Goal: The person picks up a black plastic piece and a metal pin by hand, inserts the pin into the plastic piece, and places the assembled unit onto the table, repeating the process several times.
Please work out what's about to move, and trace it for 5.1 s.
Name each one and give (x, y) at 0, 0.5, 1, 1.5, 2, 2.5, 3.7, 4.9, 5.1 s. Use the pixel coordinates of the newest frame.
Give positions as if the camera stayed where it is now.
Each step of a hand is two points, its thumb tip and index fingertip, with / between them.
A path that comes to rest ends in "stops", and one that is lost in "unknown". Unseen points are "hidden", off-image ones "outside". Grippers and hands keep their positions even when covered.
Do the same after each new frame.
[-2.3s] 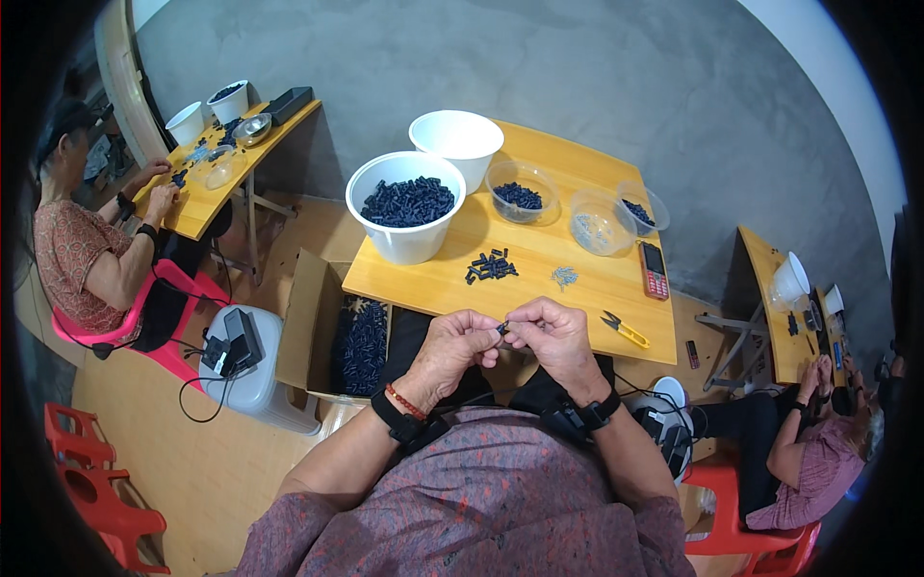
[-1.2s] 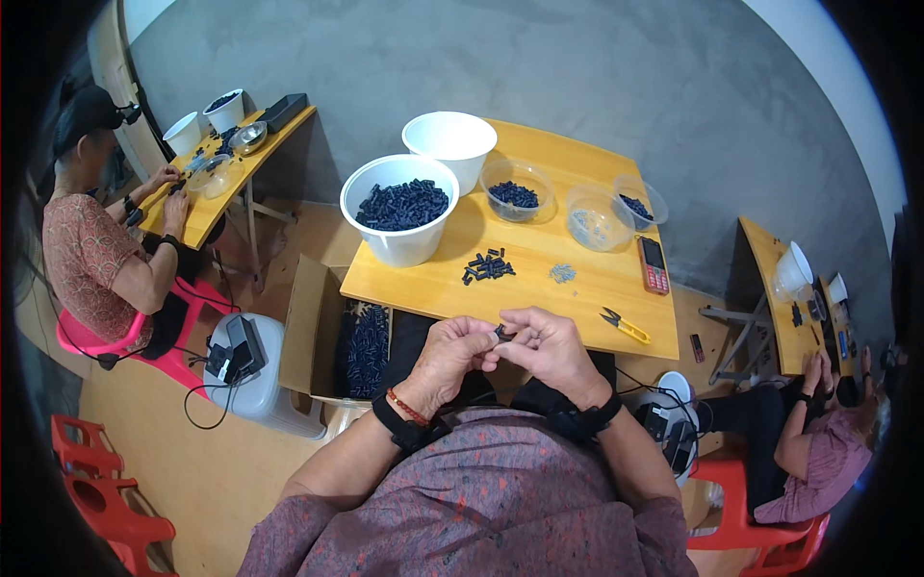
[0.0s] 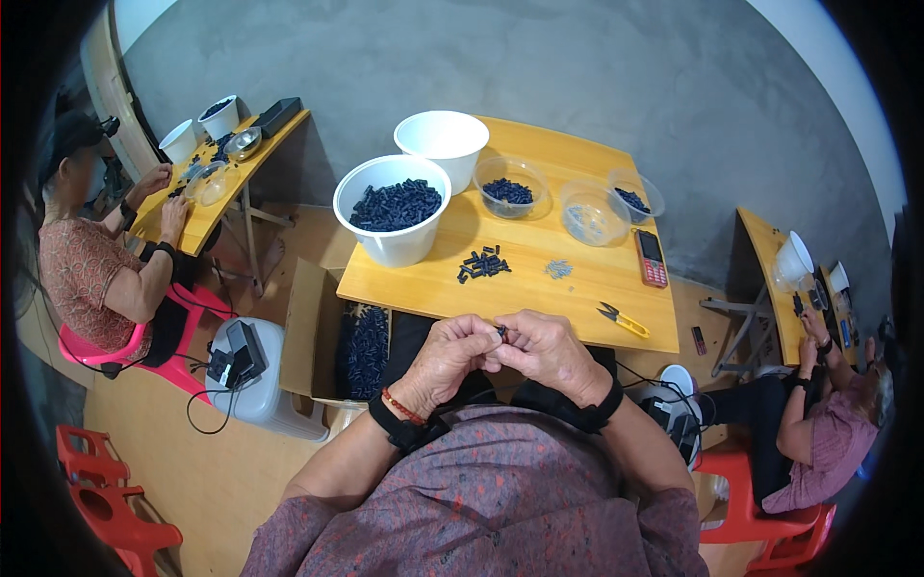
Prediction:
small black plastic piece: (501, 332) (496, 334) (460, 294) (495, 315) (501, 324) hidden hidden hidden hidden
left hand: (491, 334)/(494, 339) (491, 334)/(492, 341) (459, 303)/(460, 305) (485, 321)/(489, 321) (487, 322)/(493, 326) (304, 297)/(306, 298) (457, 283)/(448, 273) (464, 279)/(465, 267) (465, 279)/(466, 271)
right hand: (498, 346)/(499, 326) (492, 357)/(508, 346) (553, 302)/(551, 299) (516, 310)/(509, 303) (515, 317)/(507, 316) (587, 292)/(582, 284) (547, 305)/(544, 303) stops

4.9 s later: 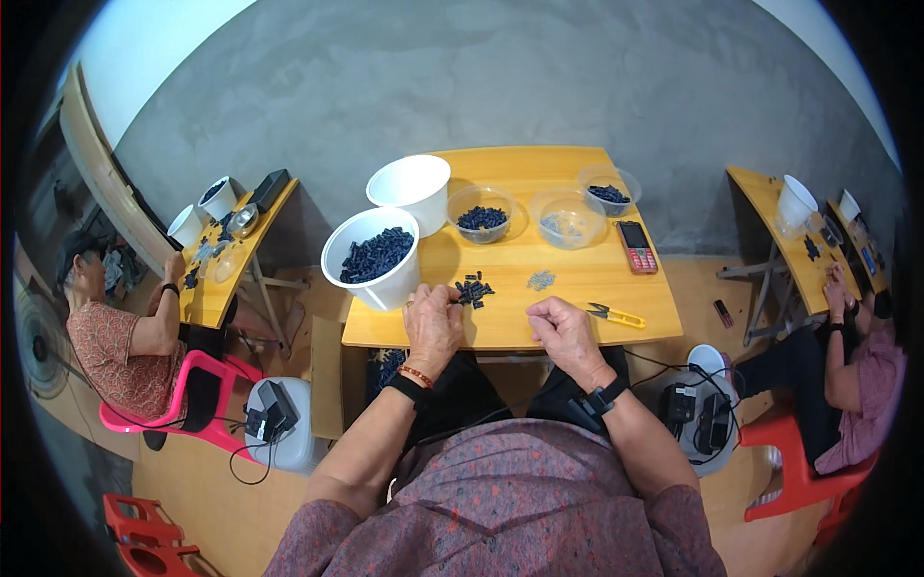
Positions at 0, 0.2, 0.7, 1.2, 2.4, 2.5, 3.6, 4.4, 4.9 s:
small black plastic piece: hidden hidden (447, 296) (474, 338) (484, 352) (485, 351) (449, 338) (477, 345) (482, 350)
left hand: (455, 309)/(452, 298) (456, 309)/(456, 302) (446, 305)/(443, 300) (470, 343)/(473, 334) (478, 356)/(478, 352) (478, 356)/(478, 352) (449, 339)/(448, 334) (476, 350)/(475, 344) (479, 355)/(482, 350)
right hand: (534, 319)/(533, 318) (534, 320)/(533, 318) (534, 319)/(533, 318) (504, 322)/(500, 317) (490, 347)/(486, 346) (490, 347)/(486, 345) (487, 307)/(485, 307) (497, 334)/(490, 329) (490, 340)/(482, 333)

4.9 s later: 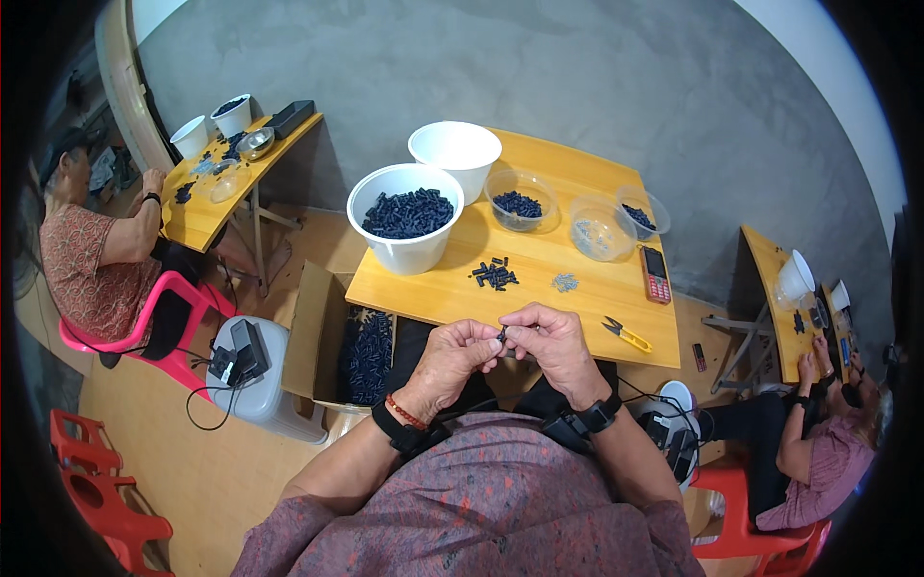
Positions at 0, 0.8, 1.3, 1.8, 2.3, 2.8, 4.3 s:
small black plastic piece: (501, 339) (497, 337) (501, 340) (496, 339) (498, 346) (501, 340) (330, 311)
left hand: (498, 343)/(500, 338) (495, 341)/(497, 337) (495, 343)/(498, 341) (487, 336)/(494, 341) (487, 343)/(492, 348) (489, 340)/(492, 346) (343, 301)/(337, 308)
right hand: (512, 330)/(505, 321) (508, 335)/(501, 330) (512, 340)/(505, 324) (496, 352)/(495, 330) (495, 359)/(499, 346) (497, 355)/(496, 334) (483, 288)/(493, 290)

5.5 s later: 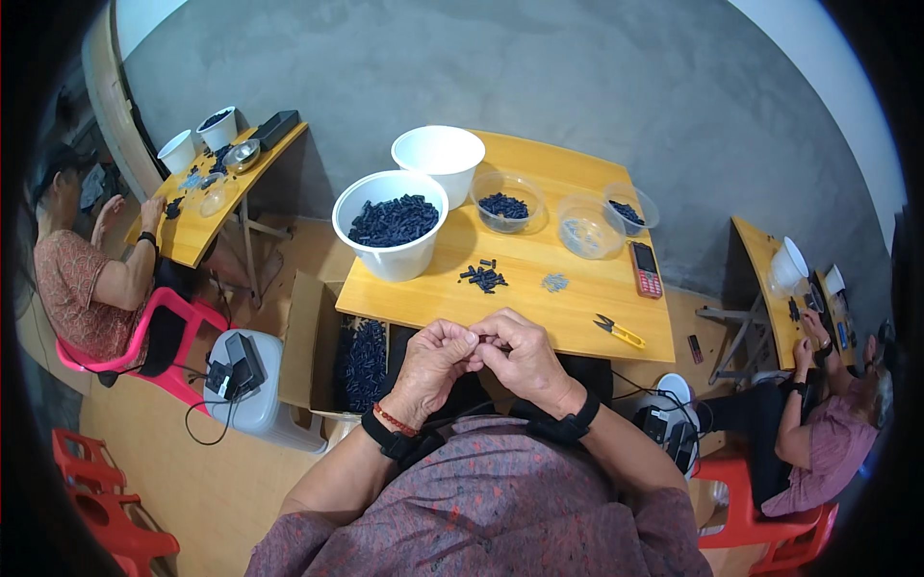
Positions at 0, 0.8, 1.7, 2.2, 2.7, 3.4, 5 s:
small black plastic piece: (481, 339) (463, 334) (462, 333) (469, 334) (478, 336) (488, 341) (466, 327)
right hand: (484, 347)/(479, 337) (557, 299)/(553, 294) (558, 301)/(556, 295) (548, 304)/(546, 299) (503, 339)/(496, 327) (499, 336)/(496, 330) (506, 302)/(503, 301)

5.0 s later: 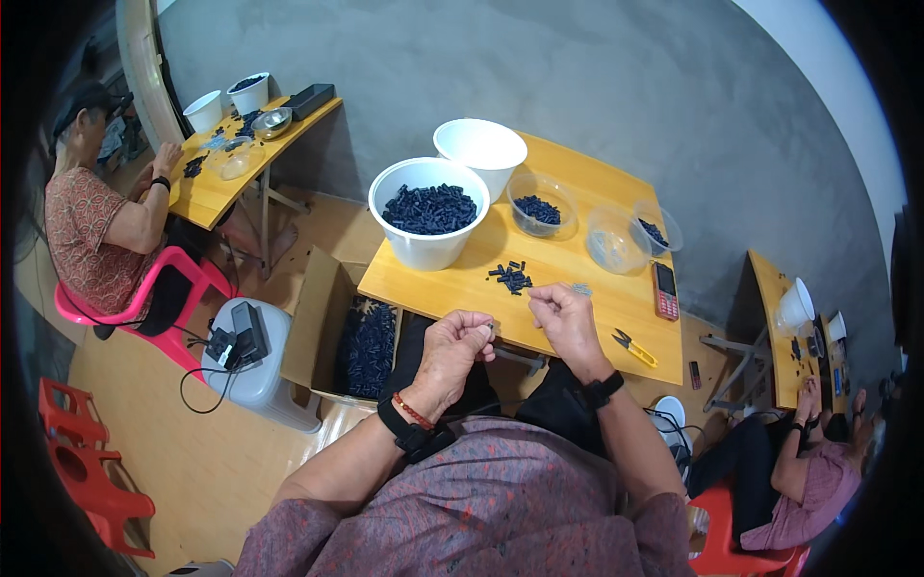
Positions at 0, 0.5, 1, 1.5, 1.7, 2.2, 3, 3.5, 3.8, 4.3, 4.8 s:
small black plastic piece: (489, 325) (483, 319) (502, 336) (505, 339) (505, 338) (505, 339) (508, 340) (507, 340) (502, 339) hidden hidden
small black plastic cap piece: hidden hidden (522, 329) (512, 330) (513, 331) (510, 332) (511, 333) (509, 336) (504, 335) hidden hidden
left hand: (489, 326)/(489, 324) (482, 323)/(482, 318) (500, 338)/(501, 333) (502, 340)/(503, 338) (503, 341)/(505, 339) (503, 340)/(502, 337) (503, 340)/(506, 340) (498, 338)/(503, 344) (495, 338)/(500, 345) (483, 327)/(483, 330) (356, 296)/(342, 300)
right hand: (530, 305)/(528, 303) (534, 312)/(535, 309) (526, 332)/(522, 322) (519, 333)/(515, 323) (519, 333)/(515, 324) (517, 335)/(513, 326) (519, 346)/(514, 328) (505, 354)/(509, 338) (501, 355)/(507, 343) (491, 345)/(494, 334) (537, 287)/(533, 279)

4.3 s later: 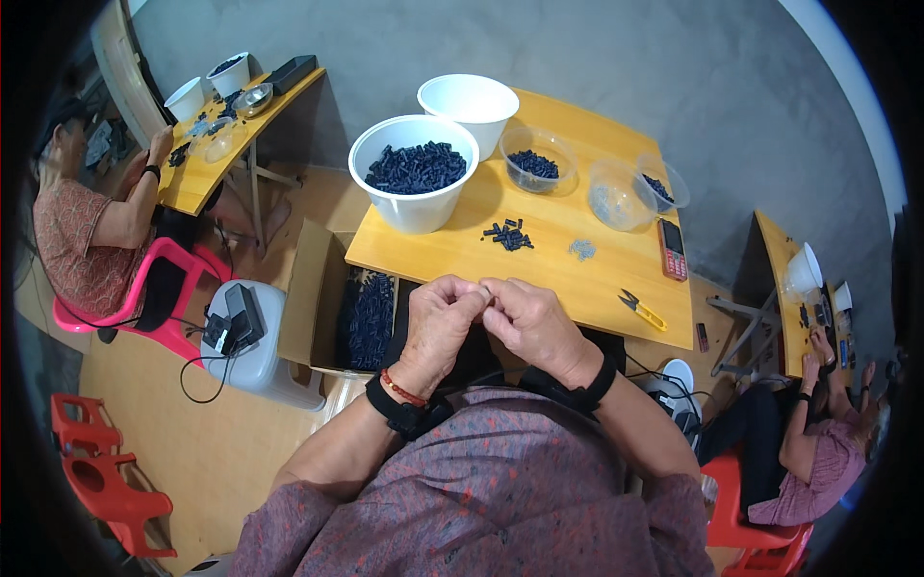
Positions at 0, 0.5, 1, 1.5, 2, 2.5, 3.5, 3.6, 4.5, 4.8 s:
small black plastic piece: hidden hidden hidden hidden hidden (509, 224) (511, 312) (511, 312) (499, 305) (502, 305)
left hand: (481, 291)/(481, 295) (347, 266)/(334, 272) (368, 260)/(358, 259) (377, 260)/(370, 259) (378, 260)/(371, 259) (375, 264)/(376, 258) (509, 313)/(506, 306) (509, 316)/(506, 311) (495, 307)/(492, 301) (496, 309)/(496, 302)
right hand: (490, 310)/(493, 298) (538, 247)/(534, 238) (537, 232)/(533, 226) (530, 236)/(530, 232) (525, 231)/(522, 225) (523, 218)/(520, 217) (519, 316)/(520, 312) (517, 322)/(519, 319) (589, 275)/(588, 274) (591, 287)/(591, 283)

